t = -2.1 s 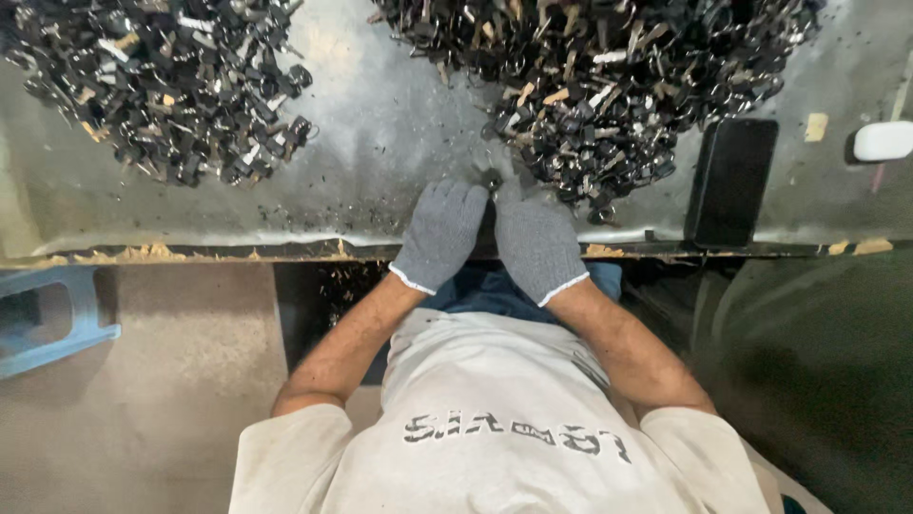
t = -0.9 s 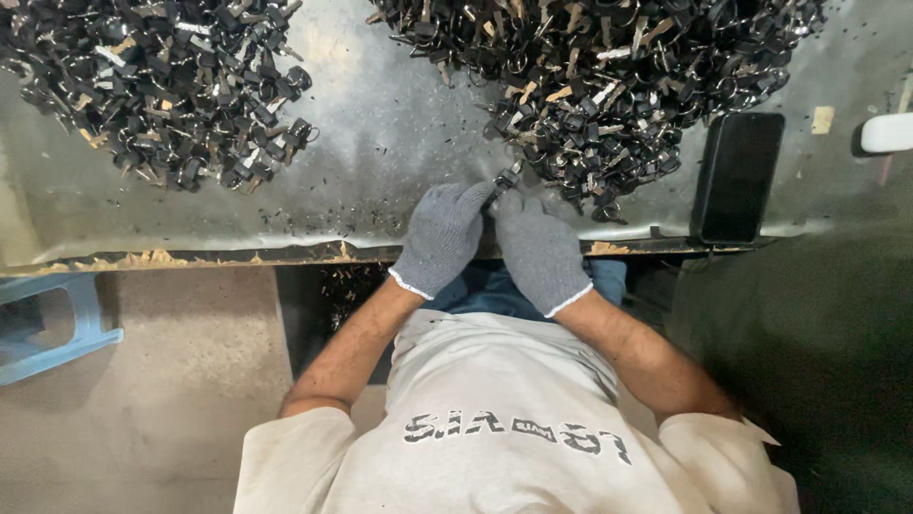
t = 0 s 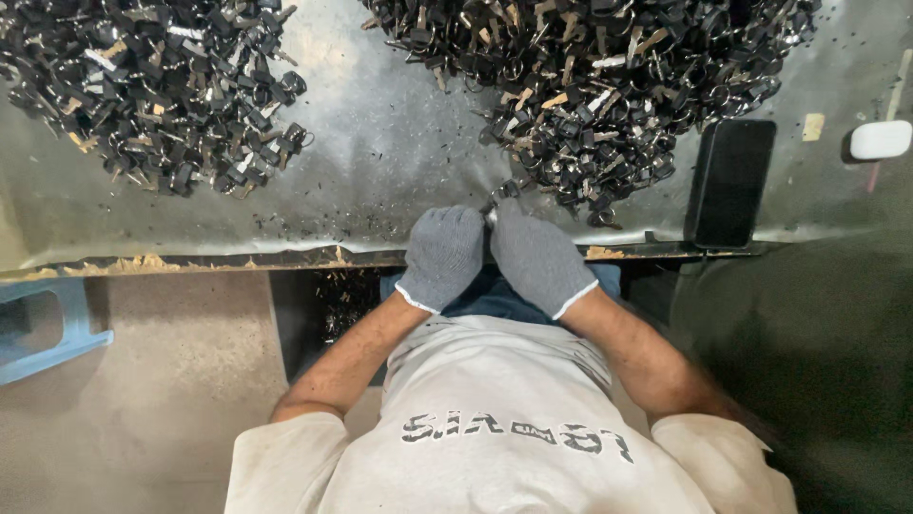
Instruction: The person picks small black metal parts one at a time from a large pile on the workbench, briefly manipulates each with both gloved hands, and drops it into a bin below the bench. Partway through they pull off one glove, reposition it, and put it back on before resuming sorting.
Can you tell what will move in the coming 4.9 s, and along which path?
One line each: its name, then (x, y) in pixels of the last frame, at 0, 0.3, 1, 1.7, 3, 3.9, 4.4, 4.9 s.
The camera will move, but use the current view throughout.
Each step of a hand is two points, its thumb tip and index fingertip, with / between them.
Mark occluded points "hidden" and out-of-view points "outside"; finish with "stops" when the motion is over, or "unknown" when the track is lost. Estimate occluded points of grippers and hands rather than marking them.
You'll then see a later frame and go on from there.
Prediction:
small metal trimming knife: (492, 216) (495, 218) (503, 222) hidden (486, 196) (482, 236) (515, 216) (496, 185)
black-headed keys on ring: hidden hidden (487, 159) (490, 170) (483, 172) (476, 205) (498, 184) (490, 167)
left hand: (477, 233)/(474, 230) (483, 224)/(475, 227) (511, 160)/(501, 150) (470, 205)/(471, 194) (465, 211)/(466, 175) (460, 205)/(486, 180) (475, 196)/(470, 159) (474, 193)/(474, 175)
right hand: (502, 230)/(512, 222) (517, 220)/(528, 205) (521, 242)/(524, 200) (499, 202)/(511, 180) (478, 219)/(497, 197) (483, 254)/(495, 233) (515, 235)/(533, 196) (491, 203)/(506, 180)

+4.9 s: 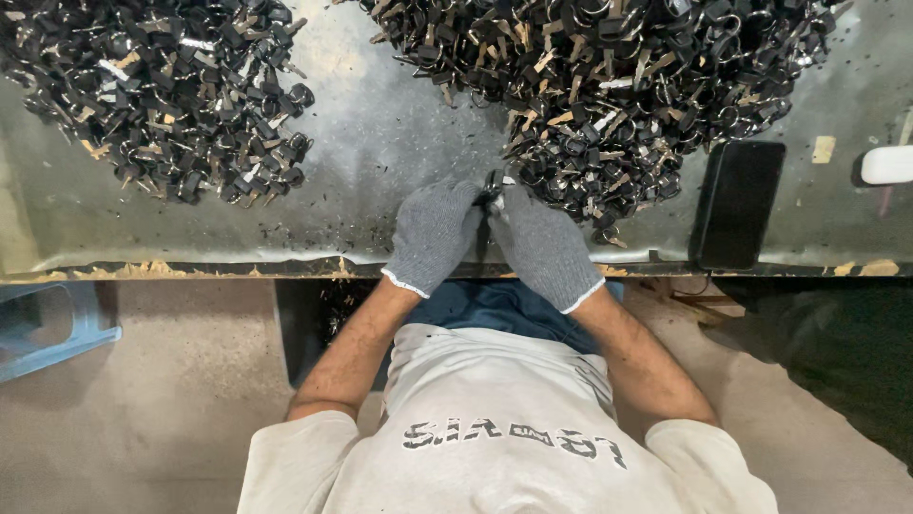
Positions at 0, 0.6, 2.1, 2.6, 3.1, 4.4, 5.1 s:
small metal trimming knife: (498, 204) (497, 208) (499, 230) (497, 213) hidden (491, 219) hidden
black-headed keys on ring: (492, 187) (486, 190) (489, 213) (483, 204) (308, 134) stops
left hand: (476, 211)/(476, 195) (471, 208)/(469, 176) (469, 229)/(461, 221) (474, 236)/(464, 236) (506, 168)/(500, 145) (474, 227)/(478, 206) (465, 230)/(468, 213)
right hand: (493, 222)/(508, 200) (502, 227)/(515, 189) (503, 246)/(514, 216) (492, 227)/(503, 211) (503, 239)/(518, 206) (498, 238)/(508, 223) (503, 227)/(512, 191)

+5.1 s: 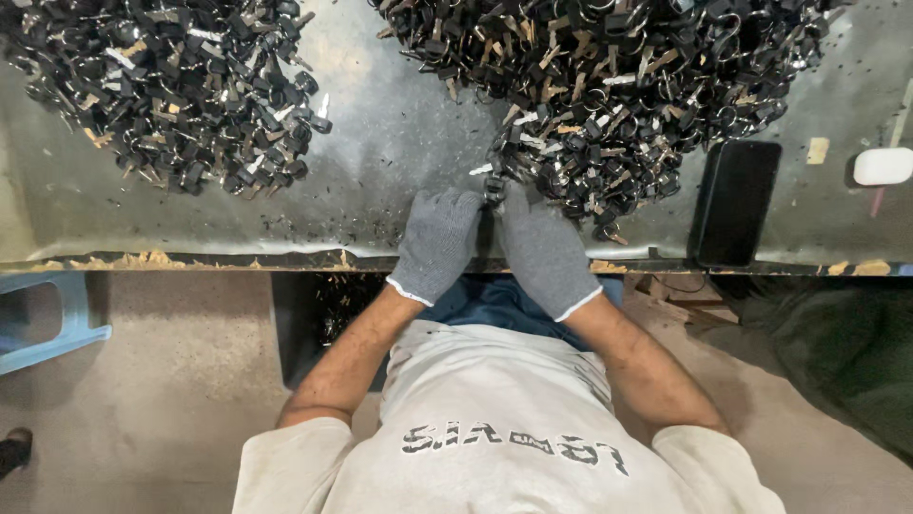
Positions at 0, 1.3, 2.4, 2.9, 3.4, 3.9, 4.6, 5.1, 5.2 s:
black-headed keys on ring: (492, 188) (490, 190) (488, 204) (488, 209) (500, 204) (494, 202) (494, 217) (486, 210) (413, 178)
left hand: (471, 219)/(474, 203) (473, 219)/(485, 194) (471, 225)/(469, 215) (478, 238)/(474, 237) (504, 214)/(506, 201) (482, 225)/(485, 210) (478, 231)/(470, 227) (476, 227)/(463, 230) (439, 200)/(434, 213)
right hand: (508, 218)/(517, 182) (503, 214)/(510, 205) (499, 227)/(512, 197) (494, 240)/(506, 230) (496, 258)/(509, 233) (516, 229)/(521, 218) (514, 243)/(524, 238) (509, 236)/(514, 198) (499, 238)/(512, 200)

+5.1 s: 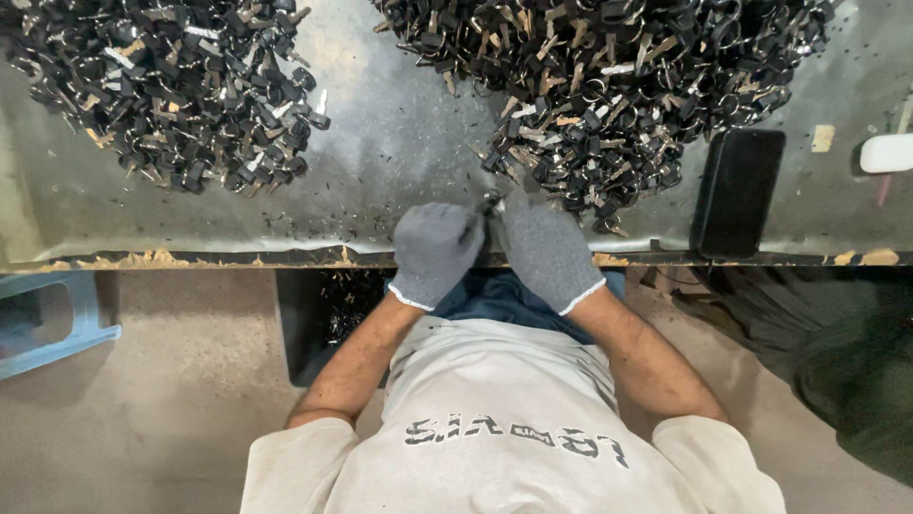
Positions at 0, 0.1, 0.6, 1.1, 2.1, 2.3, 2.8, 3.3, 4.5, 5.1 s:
small metal trimming knife: (499, 207) (501, 209) (517, 205) hidden hidden (509, 222) (507, 225) (521, 215) (505, 199) hidden
black-headed keys on ring: (488, 203) (415, 172) (329, 118) stops
black-headed keys on ring: hidden hidden (495, 174) (498, 176) (495, 183) (499, 202) (498, 205) (490, 184) (496, 187) (498, 194)
left hand: (477, 219)/(465, 222) (440, 192)/(434, 206) (492, 201)/(484, 183) (481, 206)/(482, 191) (479, 221)/(479, 200) (476, 224)/(471, 213) (482, 224)/(469, 221) (489, 211)/(487, 185) (481, 218)/(485, 197) (479, 218)/(491, 195)
right hand: (510, 228)/(515, 189) (501, 230)/(513, 192) (512, 219)/(529, 199) (512, 205)/(521, 181) (505, 220)/(523, 194) (513, 241)/(525, 220) (507, 243)/(519, 222) (518, 227)/(538, 199) (503, 222)/(507, 178) (502, 221)/(513, 221)

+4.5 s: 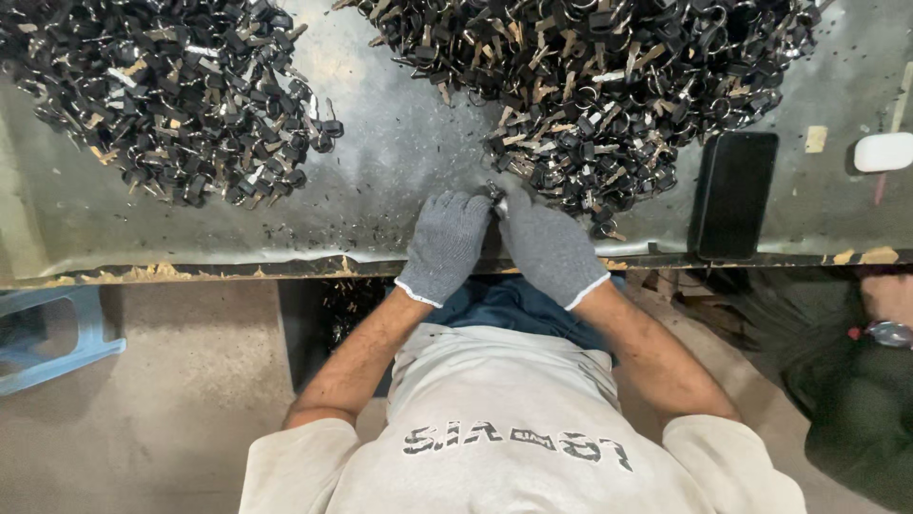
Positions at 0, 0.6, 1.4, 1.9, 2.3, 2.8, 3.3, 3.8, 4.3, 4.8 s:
small metal trimming knife: (502, 206) hidden hidden (504, 218) (497, 228) (511, 222) (514, 227) (513, 220) hidden hidden
black-headed keys on ring: (494, 194) (496, 201) (503, 211) (499, 200) (498, 200) (441, 197) (278, 209) stops
left hand: (479, 225)/(483, 204) (477, 225)/(489, 202) (481, 239)/(477, 238) (488, 234)/(475, 238) (484, 246)/(480, 245) (454, 223)/(445, 218) (483, 200)/(480, 175) (484, 216)/(474, 182) (475, 216)/(478, 199) (479, 231)/(487, 207)
right hand: (501, 228)/(504, 184) (501, 227)/(511, 226) (511, 239)/(519, 231) (516, 236)/(526, 218) (513, 235)/(519, 227) (508, 239)/(520, 215) (516, 238)/(523, 196) (508, 239)/(520, 192) (504, 221)/(519, 205) (512, 229)/(517, 215)

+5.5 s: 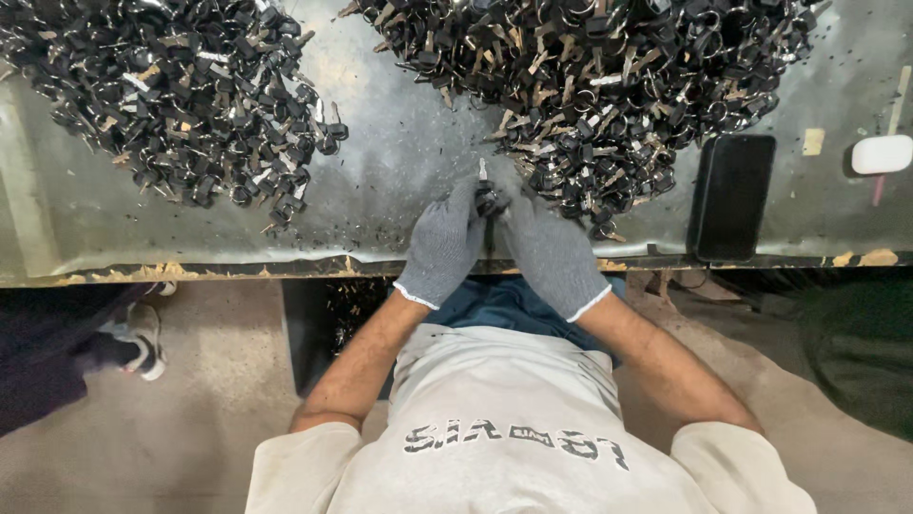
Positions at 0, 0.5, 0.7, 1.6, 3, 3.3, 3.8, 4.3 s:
small metal trimming knife: hidden (508, 205) (510, 210) (516, 230) hidden hidden (501, 216) (540, 258)
black-headed keys on ring: (488, 194) (489, 201) (496, 213) (511, 198) (499, 188) (497, 190) (452, 197) hidden
left hand: (475, 220)/(474, 184) (478, 222)/(478, 200) (477, 231)/(469, 224) (503, 190)/(514, 168) (475, 232)/(488, 199) (473, 229)/(472, 220) (450, 210)/(441, 217) (383, 196)/(423, 245)
right hand: (510, 225)/(522, 202) (503, 218)/(522, 198) (515, 241)/(523, 235) (517, 248)/(539, 204) (508, 226)/(514, 213) (508, 227)/(523, 214) (494, 237)/(506, 202) (529, 272)/(542, 241)

